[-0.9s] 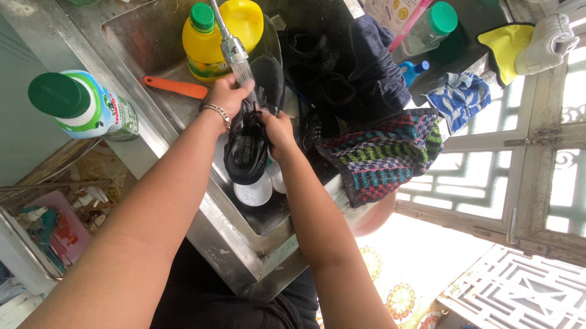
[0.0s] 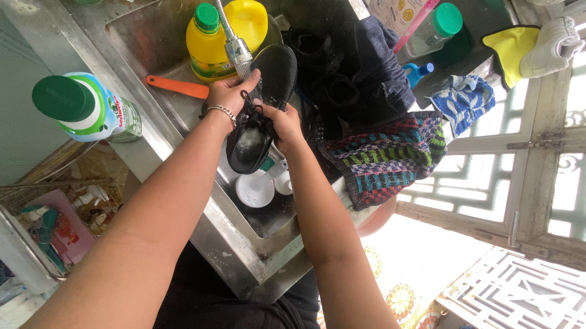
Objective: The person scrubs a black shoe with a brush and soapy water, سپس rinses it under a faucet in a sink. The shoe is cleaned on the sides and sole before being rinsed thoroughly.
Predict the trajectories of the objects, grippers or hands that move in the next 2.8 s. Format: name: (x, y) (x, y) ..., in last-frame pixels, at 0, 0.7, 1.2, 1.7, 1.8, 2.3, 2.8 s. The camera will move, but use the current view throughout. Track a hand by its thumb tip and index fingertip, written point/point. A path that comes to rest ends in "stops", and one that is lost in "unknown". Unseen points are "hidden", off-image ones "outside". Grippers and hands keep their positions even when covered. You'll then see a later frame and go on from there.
black lace-up shoe: (262, 108) (276, 93) (283, 87) (288, 86) (290, 88) (300, 90) (290, 105)
left hand: (257, 73)/(257, 81) (247, 90)/(250, 91) (257, 98)/(249, 105) (257, 99)/(257, 87) (269, 104)/(262, 91) (270, 101)/(274, 95) (252, 86)/(270, 94)
right hand: (259, 104)/(261, 101) (276, 91)/(283, 90) (294, 82)/(303, 81) (306, 81)/(315, 80) (311, 81)/(319, 81) (327, 82)/(336, 83) (310, 99)/(333, 86)

